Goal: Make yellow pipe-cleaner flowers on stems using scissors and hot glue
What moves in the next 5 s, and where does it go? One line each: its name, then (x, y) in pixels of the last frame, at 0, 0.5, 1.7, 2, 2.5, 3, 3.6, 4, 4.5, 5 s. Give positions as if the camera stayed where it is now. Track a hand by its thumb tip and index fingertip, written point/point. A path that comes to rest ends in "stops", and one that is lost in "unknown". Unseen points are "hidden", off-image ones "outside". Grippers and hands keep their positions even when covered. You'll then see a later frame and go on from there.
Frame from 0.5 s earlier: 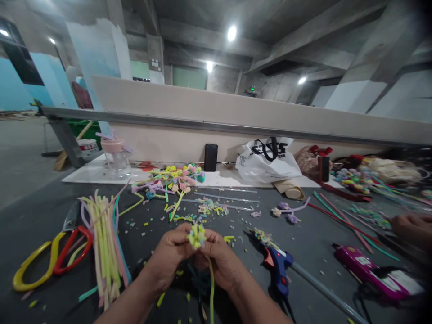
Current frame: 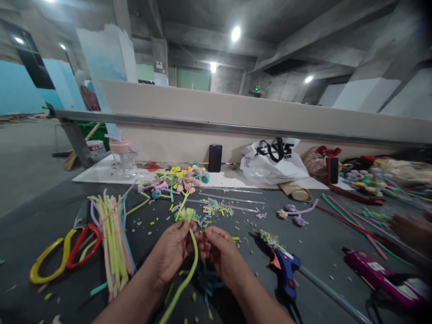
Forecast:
yellow pipe-cleaner flower on stem: (188, 217) (199, 226) (200, 227) (205, 230) (198, 225) (195, 225) (189, 219) stops
left hand: (194, 223)/(194, 226) (200, 233)/(201, 239) (200, 235)/(198, 243) (200, 242)/(204, 249) (198, 236)/(197, 239) (196, 235)/(196, 238) (194, 225)/(194, 230) (195, 227)/(196, 234) stops
right hand: (207, 229)/(202, 238) (212, 227)/(209, 214) (212, 226)/(208, 216) (208, 231)/(207, 217) (231, 219)/(249, 202) (218, 225)/(230, 203) (212, 227)/(221, 207) (212, 228)/(215, 207) (211, 229)/(215, 208) (212, 228)/(224, 205)

